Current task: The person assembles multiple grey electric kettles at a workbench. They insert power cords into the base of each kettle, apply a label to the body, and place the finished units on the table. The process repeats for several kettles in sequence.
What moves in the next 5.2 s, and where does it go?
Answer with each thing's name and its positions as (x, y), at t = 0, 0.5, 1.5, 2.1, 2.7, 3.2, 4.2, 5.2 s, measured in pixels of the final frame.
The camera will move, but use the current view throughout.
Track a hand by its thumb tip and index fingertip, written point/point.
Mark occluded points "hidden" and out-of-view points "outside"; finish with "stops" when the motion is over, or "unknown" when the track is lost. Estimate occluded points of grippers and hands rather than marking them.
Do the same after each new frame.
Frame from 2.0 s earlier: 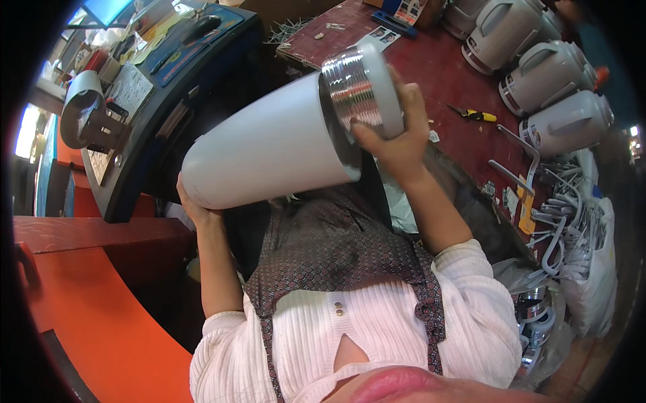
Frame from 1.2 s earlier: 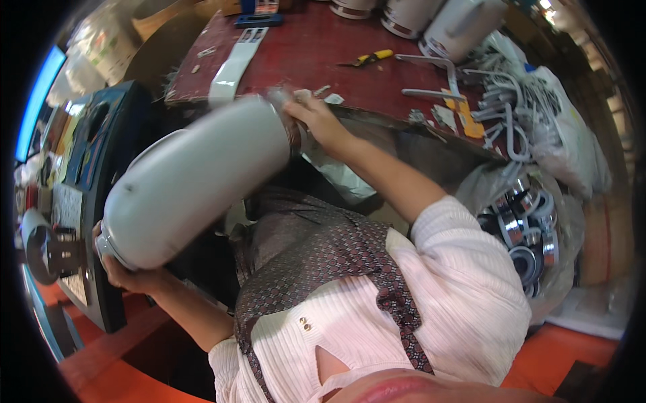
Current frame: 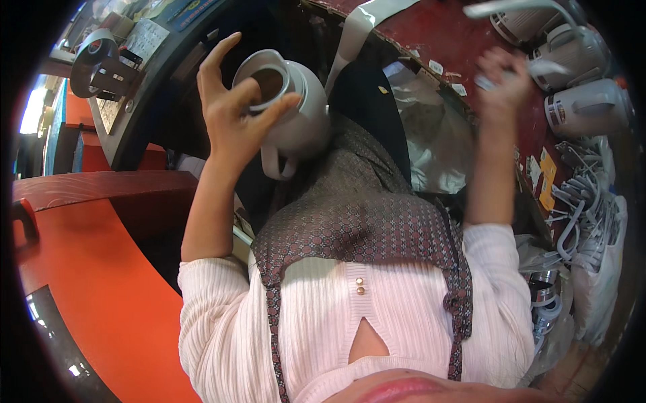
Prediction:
grey kettle body: (288, 109) (283, 115) (327, 118) (372, 34) (556, 37) stops
chrome and grey base ring: hidden hidden hidden (346, 147) (523, 54) stops
grey U-shaped handle: (540, 35) (336, 48) (240, 36) outside hidden hidden hidden hidden
strip of sticker labels: (368, 18) (368, 18) (368, 18) (378, 14) (387, 10) (384, 24) (360, 18) (372, 11)
red and white sticker label: hidden hidden hidden hidden hidden hidden (366, 11) (335, 93)
left hand: (294, 95)/(251, 102) (299, 125)/(258, 145) (273, 75)/(266, 56) (283, 12)/outside (350, 26)/(344, 41) (347, 59)/(344, 65) (232, 76)/(234, 67) (315, 298)/(314, 296)
right hand: (516, 50)/(509, 57) (324, 51)/(328, 74) (319, 75)/(295, 78) (459, 37)/(436, 56) (536, 28)/(552, 33) outside (360, 6)/(366, 3) (345, 82)/(343, 77)

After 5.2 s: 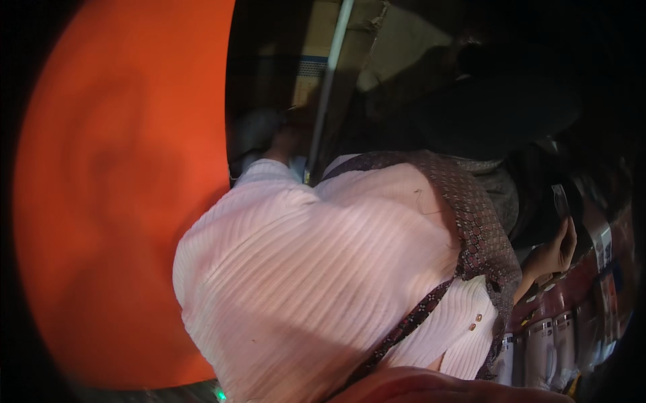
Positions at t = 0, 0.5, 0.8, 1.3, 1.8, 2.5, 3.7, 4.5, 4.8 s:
grey kettle body: hidden (321, 46) (604, 120) (591, 194) (587, 191) (607, 251) (587, 279) (558, 306) (545, 303)
yellow-handled cutters: (532, 314) (532, 314) (532, 314) (532, 314) (532, 314) (532, 314) (532, 314) (549, 352) (552, 355)
strip of sticker labels: (605, 241) (605, 255) stops
red and white sticker label: (560, 199) (547, 205) (590, 235) (584, 263) (576, 292) (633, 237) hidden hidden hidden
thin grey plastic stick: hidden hidden (574, 73) (503, 220) (504, 229) hidden (626, 281) (555, 319) (536, 322)
left hand: (297, 126)/(297, 122) (332, 29)/(327, 23) (570, 110)/(584, 105) (509, 194)/(513, 206) unknown
right hand: (567, 221)/(571, 216) (553, 219)/(556, 217) (576, 251)/(585, 228) (553, 187)/(582, 220) (576, 266)/(587, 286) (629, 255)/(631, 248) (578, 280)/(574, 253) (545, 321)/(555, 315) (542, 315)/(549, 313)

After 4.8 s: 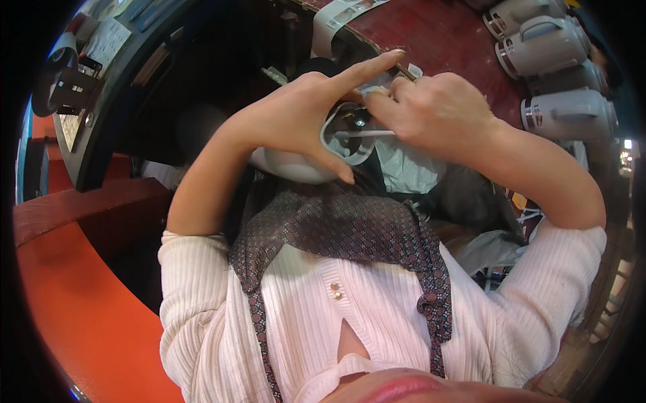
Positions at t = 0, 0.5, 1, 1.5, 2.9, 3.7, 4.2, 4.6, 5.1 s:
grey kettle body: (308, 146) (298, 158) (324, 159) hidden (282, 148) (307, 143) (306, 145) (306, 143) (328, 150)
yellow-handled cutters: (402, 73) (393, 151) (406, 227) (478, 80) (487, 96) stops
thin grey plastic stick: (363, 133) (376, 157) (376, 227) hidden hidden hidden hidden hidden hidden
small white plastic ring: hidden hidden hidden hidden (353, 114) hidden hidden (320, 135) (330, 150)
left hand: (346, 175)/(400, 52) (356, 190)/(396, 83) (363, 207)/(373, 200) outside (298, 173)/(291, 129) (338, 161)/(282, 60) (335, 164)/(273, 63) (342, 167)/(262, 49) (349, 170)/(308, 64)
right hand: (390, 106)/(383, 96) (407, 157)/(424, 148) (379, 212)/(389, 230) (475, 82)/(479, 75) (356, 127)/(359, 119) (339, 149)/(321, 142) (333, 151)/(323, 147) (330, 156)/(313, 146) (355, 159)/(345, 154)

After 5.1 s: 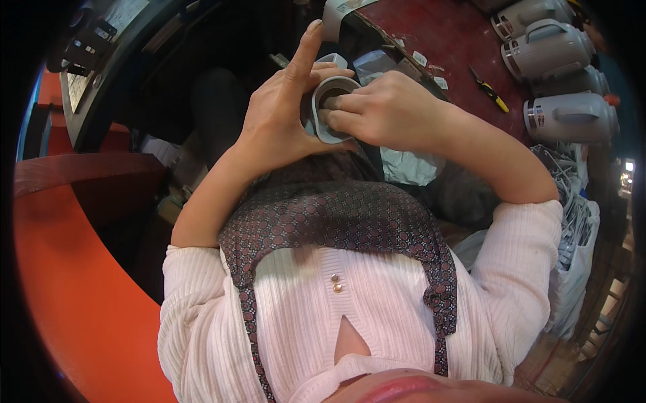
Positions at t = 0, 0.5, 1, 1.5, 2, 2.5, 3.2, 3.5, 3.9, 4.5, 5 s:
grey kettle body: (329, 107) (330, 113) (232, 86) hidden (80, 33) hidden hidden hidden hidden hidden hidden
grey kettle body: hidden hidden hidden hidden (39, 154) (90, 91) (268, 82) (250, 95) (208, 98) (256, 71) (269, 51)
chrome and grey base ring: hidden hidden hidden hidden hidden hidden hidden (513, 257) (353, 91) (367, 60) (396, 54)
left hand: (349, 137)/(317, 21) (349, 129)/(334, 37) (144, 57)/(150, 69) unknown
right hand: (356, 128)/(346, 121) (365, 136)/(347, 127) (346, 114)/(315, 90) unknown

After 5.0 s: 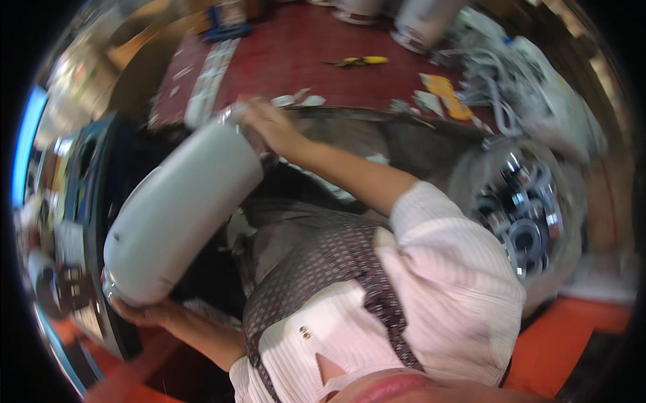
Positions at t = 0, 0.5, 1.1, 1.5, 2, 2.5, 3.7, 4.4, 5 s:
grey kettle body: (182, 214) (203, 247) (201, 228) (201, 226) (188, 245) (195, 240) (214, 226) outside outside
chrome and grey base ring: (250, 136) (289, 203) (247, 227) hidden hidden hidden hidden (312, 21) (313, 6)
grey U-shaped handle: hidden hidden (491, 61) (425, 85) (255, 182) (206, 157) (144, 174) outside hidden
left hand: (109, 306)/(105, 278) (116, 281)/(104, 258) (158, 237)/(156, 239) (163, 223)/(158, 240) (191, 251)/(171, 266) (207, 238)/(189, 266) (156, 209)/(144, 201) (231, 196)/(218, 180) (254, 202)/(246, 193)
right hand: (238, 144)/(237, 102) (338, 120)/(334, 123) (496, 71)/(503, 67) (501, 18)/(515, 15) (289, 186)/(304, 199) (195, 176)/(199, 199) (213, 181)/(199, 165) outside (222, 97)/(216, 80)

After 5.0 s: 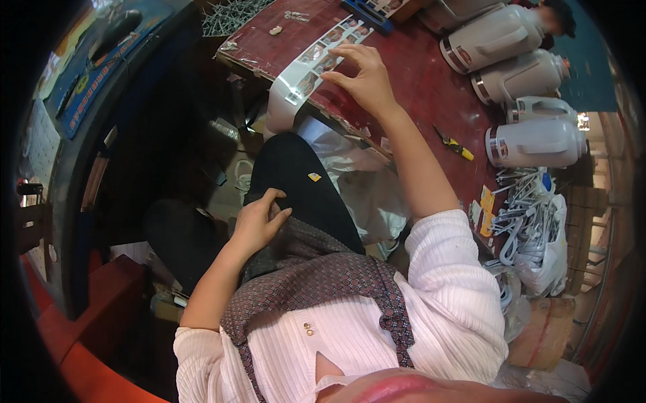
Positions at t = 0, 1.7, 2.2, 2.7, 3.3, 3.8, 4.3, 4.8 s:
grey kettle body: hidden (154, 308) (227, 334) (236, 222) (230, 214) (255, 239) (263, 277) (307, 296)
yellow-handled cutters: (455, 145) (455, 145) (455, 145) (455, 145) (455, 145) (455, 145) (455, 145) (443, 150)
strip of sticker labels: (315, 64) (323, 52) stops
red and white sticker label: (329, 62) hidden hidden (207, 148) (209, 144) (241, 156) hidden hidden
left hand: (287, 213)/(282, 197) (158, 306)/(158, 316) (62, 323)/(95, 219) (191, 139)/(194, 106) (182, 142)/(168, 129) (183, 170)/(182, 154) (185, 349)/(128, 291) (319, 304)/(308, 227)
right hand: (324, 81)/(331, 57) (250, 202)/(237, 194) (199, 274)/(114, 229) (240, 132)/(238, 125) (232, 130)/(231, 126) (239, 153)/(266, 112) (327, 163)/(326, 157) (443, 150)/(431, 146)

